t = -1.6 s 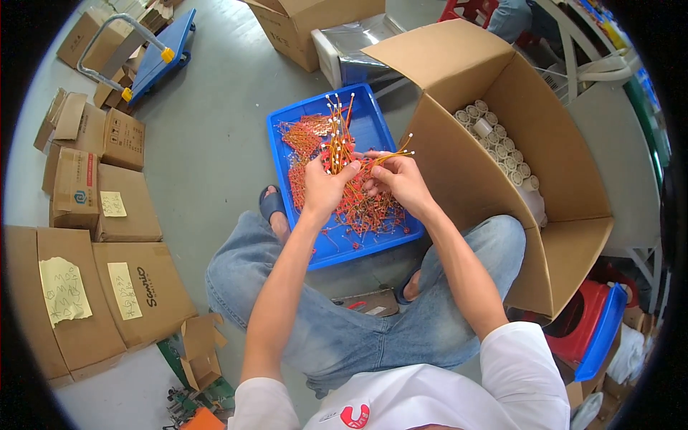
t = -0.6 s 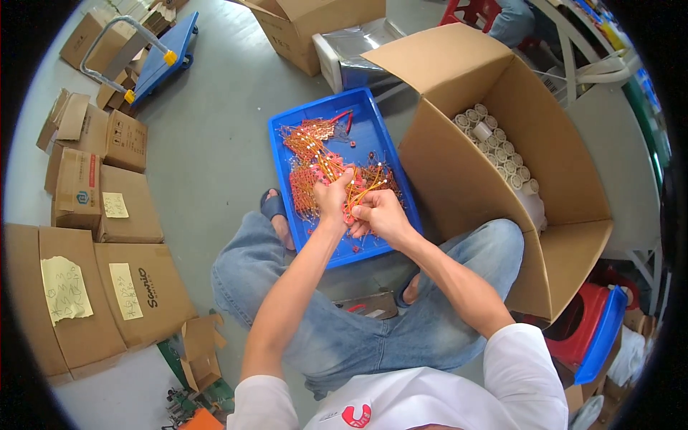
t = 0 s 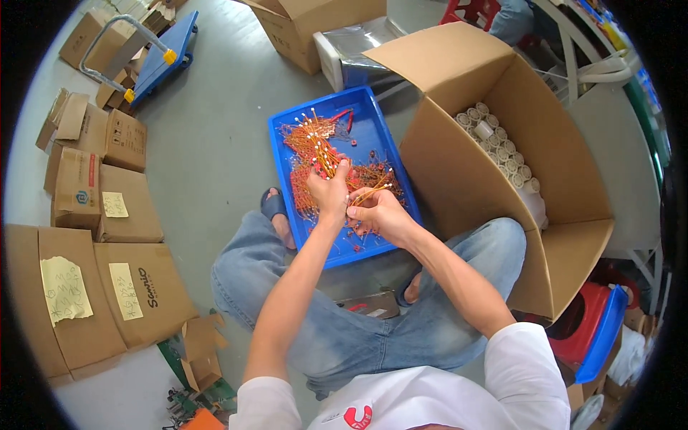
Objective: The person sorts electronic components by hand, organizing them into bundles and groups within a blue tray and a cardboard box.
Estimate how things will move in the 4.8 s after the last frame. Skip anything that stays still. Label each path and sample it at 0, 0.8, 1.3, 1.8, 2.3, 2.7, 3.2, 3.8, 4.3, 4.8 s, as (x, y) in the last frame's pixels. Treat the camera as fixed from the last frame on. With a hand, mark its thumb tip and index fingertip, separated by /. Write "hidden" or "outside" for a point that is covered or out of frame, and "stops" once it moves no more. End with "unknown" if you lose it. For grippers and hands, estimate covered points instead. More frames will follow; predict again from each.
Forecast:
small red circuit board panel with orange wires: (325, 161) (313, 162) (320, 167) (339, 167) (338, 161) (344, 167) (351, 170) (341, 165) (366, 174) (362, 170)
small bunch of orange wires with white plugs: (368, 193) (372, 164) hidden hidden hidden hidden hidden hidden hidden hidden
left hand: (343, 161)/(336, 154) (334, 162)/(327, 155) (343, 172)/(335, 161) (356, 172)/(352, 159) (359, 164)/(350, 155) (365, 175)/(361, 166) (370, 177)/(365, 177) (355, 175)/(330, 162) (376, 194)/(379, 184) (373, 182)/(369, 172)
right hand: (348, 209)/(346, 204) (364, 181)/(365, 174) (371, 179)/(373, 165) (363, 173)/(361, 169) (378, 161)/(373, 154) (372, 171)/(363, 169) (378, 170)/(376, 168) (377, 173)/(383, 163) (372, 177)/(371, 172) (375, 172)/(379, 159)

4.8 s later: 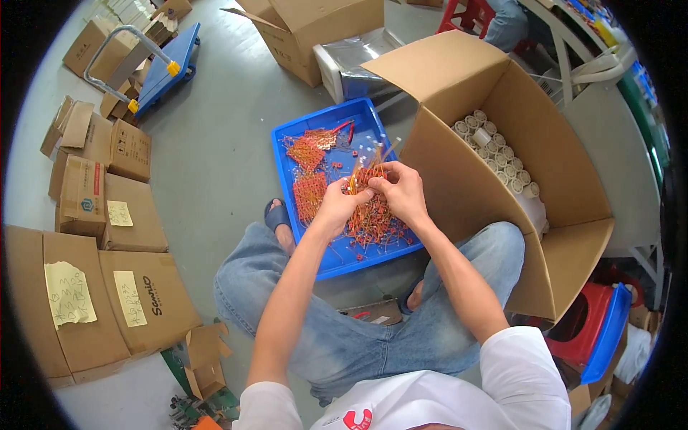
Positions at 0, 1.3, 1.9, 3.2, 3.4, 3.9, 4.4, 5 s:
small red circuit board panel with orange wires: (362, 180) (359, 179) (354, 178) (358, 179) (360, 181) (356, 179) (340, 176) (353, 176)
left hand: (373, 191)/(369, 182) (371, 182)/(364, 178) (366, 180)/(363, 169) (368, 183)/(362, 170) (366, 192)/(354, 166) (369, 184)/(354, 168) (354, 170)/(353, 174) (362, 171)/(372, 176)
right hand: (374, 181)/(379, 169) (381, 179)/(381, 172) (373, 175)/(368, 174) (378, 173)/(378, 158) (373, 182)/(372, 175) (378, 179)/(378, 173) (365, 184)/(367, 173) (361, 193)/(358, 183)

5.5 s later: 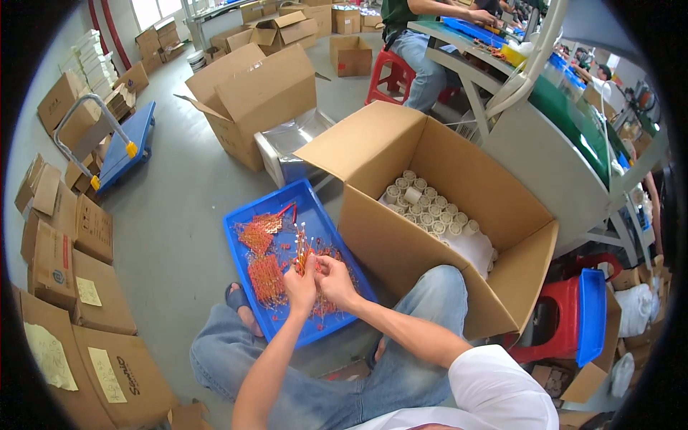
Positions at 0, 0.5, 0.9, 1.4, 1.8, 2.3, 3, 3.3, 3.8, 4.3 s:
small red circuit board panel with orange wires: (304, 261) (314, 245) (310, 256) (301, 259) (302, 242) (296, 262) (292, 260) (295, 259) (301, 262) (303, 261)
left hand: (312, 257)/(313, 264) (307, 247)/(309, 237) (312, 257)/(307, 241) (307, 263)/(309, 247) (302, 245)/(298, 234) (309, 265)/(305, 260) (302, 255)/(301, 260) (303, 258)/(304, 256) (310, 262)/(307, 258) (308, 259)/(302, 252)
right hand: (311, 272)/(309, 260) (325, 252)/(318, 248) (322, 250)/(317, 235) (310, 261)/(307, 257) (318, 242)/(322, 231) (315, 254)/(310, 248) (319, 252)/(318, 247) (310, 252)/(310, 243) (312, 258)/(310, 251) (316, 259)/(317, 256)

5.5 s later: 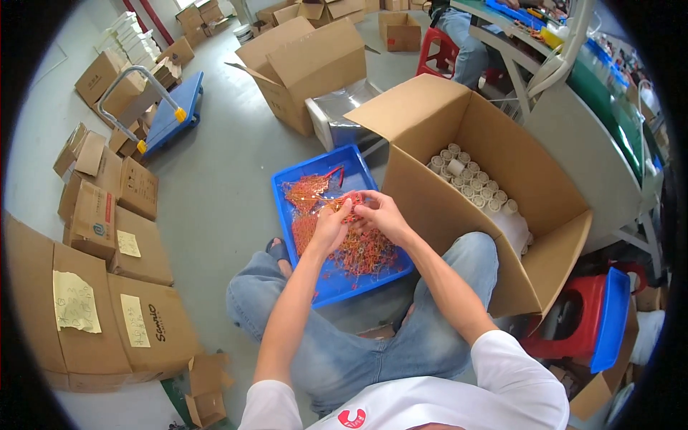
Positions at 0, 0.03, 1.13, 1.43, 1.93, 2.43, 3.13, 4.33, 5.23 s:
small red circuit board panel with orange wires: (344, 206) (348, 205) (345, 212) (350, 216) (344, 213) (352, 214) (339, 214) (355, 219) hidden
left hand: (349, 198)/(358, 192) (349, 198)/(357, 192) (358, 212)/(354, 203) (360, 215)/(356, 208) (351, 213)/(343, 200) (360, 219)/(356, 211) (341, 212)/(340, 205) (356, 215)/(357, 214) (324, 237)/(295, 239)
right hand: (360, 205)/(355, 197) (360, 205)/(355, 199) (364, 213)/(361, 208) (367, 214)/(363, 210) (369, 212)/(369, 203) (364, 212)/(365, 210) (366, 210)/(364, 201) (366, 217)/(366, 214) (362, 289)/(351, 273)

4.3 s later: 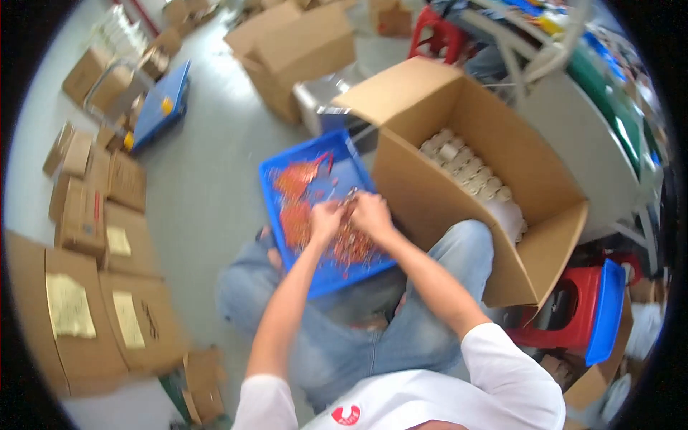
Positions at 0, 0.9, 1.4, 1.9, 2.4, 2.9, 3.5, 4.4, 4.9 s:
large red circuit board panel with orange wires: (296, 223) (299, 221) (318, 200) (336, 200) (315, 202) (297, 198) (329, 205) (359, 197) (355, 197)
left hand: (345, 206)/(346, 204) (314, 228)/(284, 231) (335, 217)/(301, 198) (338, 196)/(343, 191) (311, 192)/(315, 187) (303, 178)/(312, 173) (337, 210)/(339, 199) (345, 206)/(343, 201) (335, 188)/(339, 201)
right hand: (355, 208)/(355, 205) (352, 281)/(341, 265) (343, 208)/(347, 204) (353, 192)/(343, 195) (356, 199)/(356, 191) (396, 233)/(398, 228) (343, 191)/(338, 191) (369, 183)/(376, 169) (370, 182)/(369, 170)

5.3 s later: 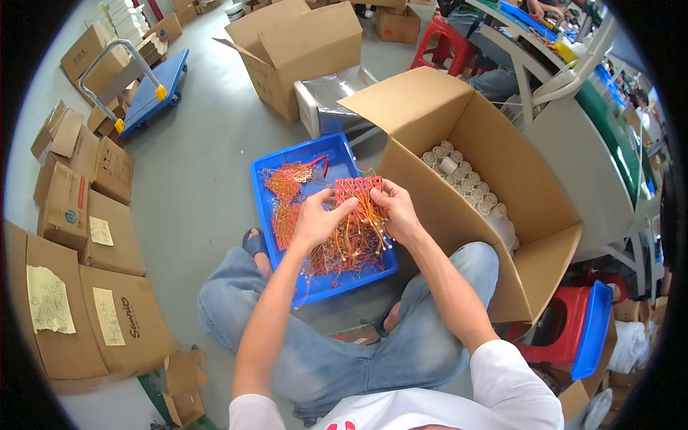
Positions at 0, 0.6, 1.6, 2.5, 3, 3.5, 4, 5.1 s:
large red circuit board panel with orange wires: (359, 203) (346, 217) (340, 209) (333, 211) (322, 204) (329, 202) (342, 205) (336, 208)
left hand: (354, 202)/(344, 194) (352, 212)/(353, 207) (347, 201)/(341, 208) (346, 212)/(338, 203) (332, 203)/(318, 194) (347, 206)/(339, 194) (351, 210)/(345, 197) (353, 210)/(346, 202)
right hand: (372, 190)/(366, 183) (356, 205)/(348, 197) (379, 183)/(370, 183) (365, 201)/(362, 206) (362, 198)/(367, 185) (356, 199)/(362, 177) (364, 205)/(356, 203) (357, 205)/(352, 203)

